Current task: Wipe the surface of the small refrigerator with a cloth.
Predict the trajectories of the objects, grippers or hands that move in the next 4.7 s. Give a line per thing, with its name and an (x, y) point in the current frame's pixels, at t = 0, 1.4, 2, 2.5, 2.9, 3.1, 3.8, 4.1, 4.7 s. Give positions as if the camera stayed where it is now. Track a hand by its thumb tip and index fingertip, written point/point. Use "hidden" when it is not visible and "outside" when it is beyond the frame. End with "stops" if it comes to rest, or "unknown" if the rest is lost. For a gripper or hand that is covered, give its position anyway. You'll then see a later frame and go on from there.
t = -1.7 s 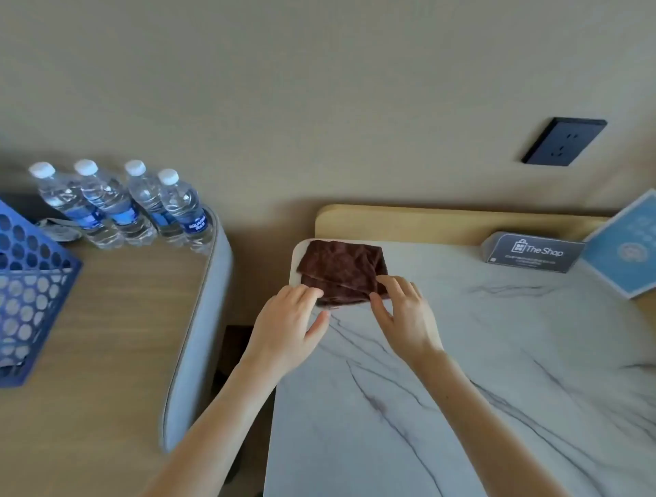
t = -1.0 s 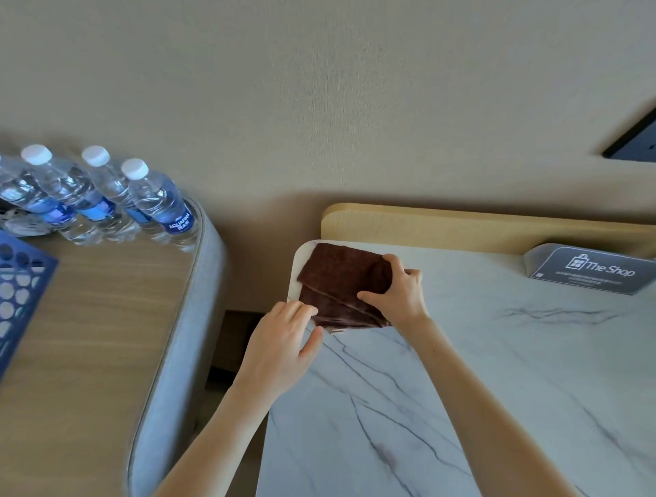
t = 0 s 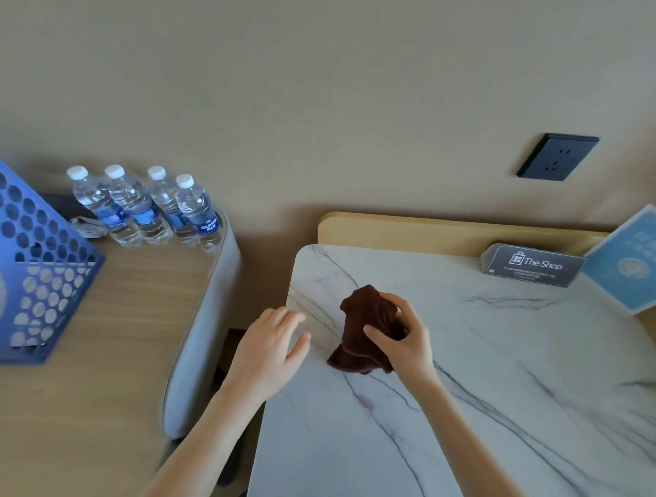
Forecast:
dark brown cloth: (365, 326) outside hidden hidden hidden outside outside outside outside
left hand: (307, 332)/(303, 324) outside unknown
right hand: (368, 330)/(379, 298) outside unknown

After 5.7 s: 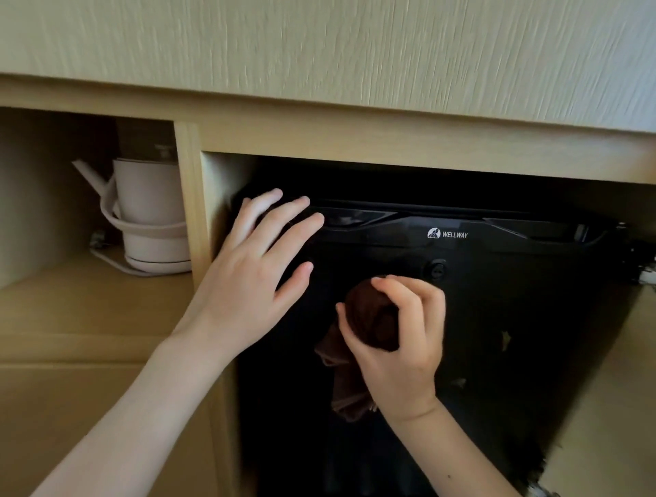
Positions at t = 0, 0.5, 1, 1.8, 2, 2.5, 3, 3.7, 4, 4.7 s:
dark brown cloth: (361, 333) (360, 336) (371, 334) (365, 334) (311, 350) (324, 371) (331, 367) (378, 355) (360, 367) (442, 355)
left hand: (305, 256)/(314, 216) (306, 260)/(314, 215) (305, 259)/(313, 217) (305, 257)/(313, 216) (300, 262)/(311, 214) (289, 279)/(304, 236) (289, 284)/(303, 240) (292, 289)/(304, 240) (301, 296)/(310, 243) (342, 315)/(339, 261)
right hand: (347, 302)/(381, 278) (349, 294)/(384, 277) (356, 303)/(394, 280) (354, 301)/(386, 281) (303, 334)/(316, 308) (315, 357)/(325, 330) (319, 347)/(332, 321) (369, 326)/(385, 302) (350, 351)/(360, 319) (435, 319)/(461, 298)

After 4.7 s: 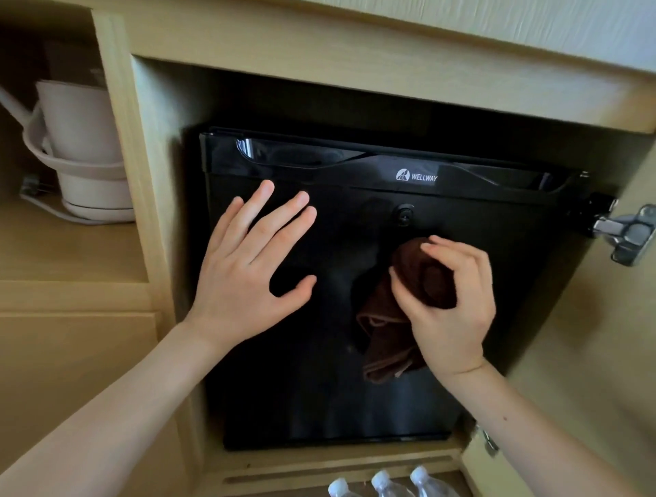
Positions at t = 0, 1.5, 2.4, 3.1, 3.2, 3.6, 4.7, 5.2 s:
dark brown cloth: (405, 302) (443, 347) (469, 316) (441, 383) (445, 382) (494, 266) (455, 363) (430, 413)
left hand: (307, 264)/(303, 205) (327, 268)/(333, 218) (326, 267)/(334, 220) (324, 267)/(333, 217) (324, 267)/(333, 217) (325, 267)/(332, 217) (326, 272)/(339, 225) unknown
right hand: (400, 268)/(426, 247) (467, 302)/(501, 301) (507, 272)/(546, 277) (465, 344)/(494, 351) (467, 343)/(498, 348) (530, 216)/(566, 222) (480, 325)/(511, 331) (461, 377)/(481, 386)

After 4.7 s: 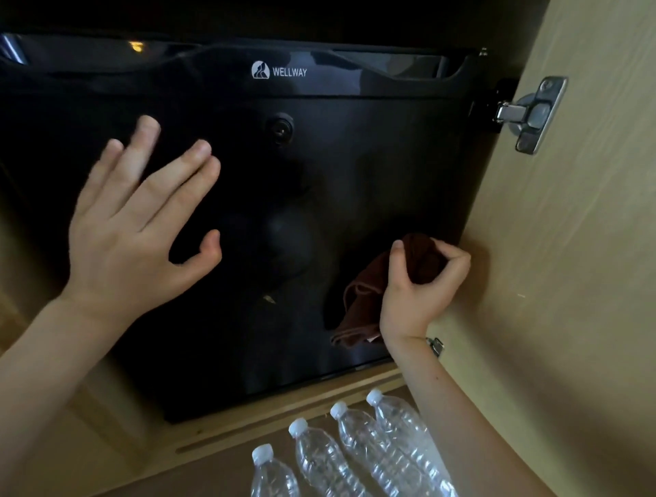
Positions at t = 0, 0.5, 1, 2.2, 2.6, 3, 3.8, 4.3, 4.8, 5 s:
dark brown cloth: (379, 290) (365, 343) (351, 354) (324, 298) (321, 319) (287, 307) (288, 297) (340, 284) (324, 324) (300, 301)
right hand: (400, 247)/(429, 247) (391, 302)/(411, 307) (383, 315)/(402, 323) (332, 255)/(358, 251) (314, 291)/(338, 281) (275, 295)/(290, 272) (290, 250)/(318, 243) (354, 232)/(378, 234) (319, 290)/(342, 282) (300, 255)/(327, 247)

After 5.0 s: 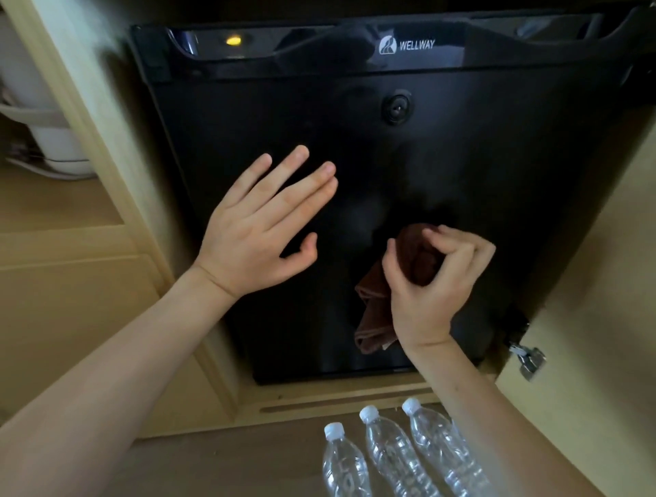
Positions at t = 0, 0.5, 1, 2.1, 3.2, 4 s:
dark brown cloth: (392, 285) (379, 294) (358, 322) (345, 177) (341, 162) (283, 272)
left hand: (309, 215)/(326, 166) (313, 269)/(335, 233) (312, 268)/(333, 231) (282, 213)/(294, 158) (215, 197)/(206, 125) (214, 226)/(199, 161)
right hand: (395, 239)/(425, 233) (373, 259)/(406, 252) (345, 300)/(364, 289) (333, 116)/(373, 89) (318, 113)/(358, 87) (267, 251)/(273, 222)

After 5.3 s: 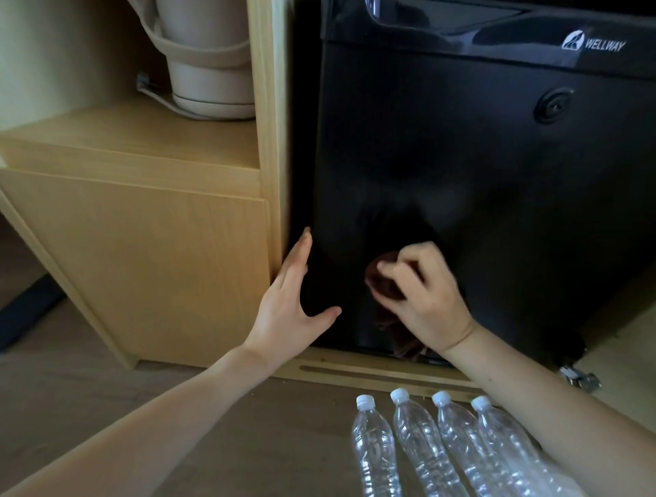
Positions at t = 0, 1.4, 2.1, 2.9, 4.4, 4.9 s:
dark brown cloth: (387, 297) (422, 289) (365, 306) (360, 317) (355, 335) hidden
left hand: (338, 307)/(310, 231) (334, 256)/(337, 204) (337, 242)/(327, 188) (339, 238)/(322, 190) (383, 228)/(368, 167) (383, 227)/(365, 166)
right hand: (378, 275)/(388, 259) (413, 247)/(437, 232) (407, 277)/(426, 294) (384, 289)/(402, 303) (406, 322)/(411, 340) unknown

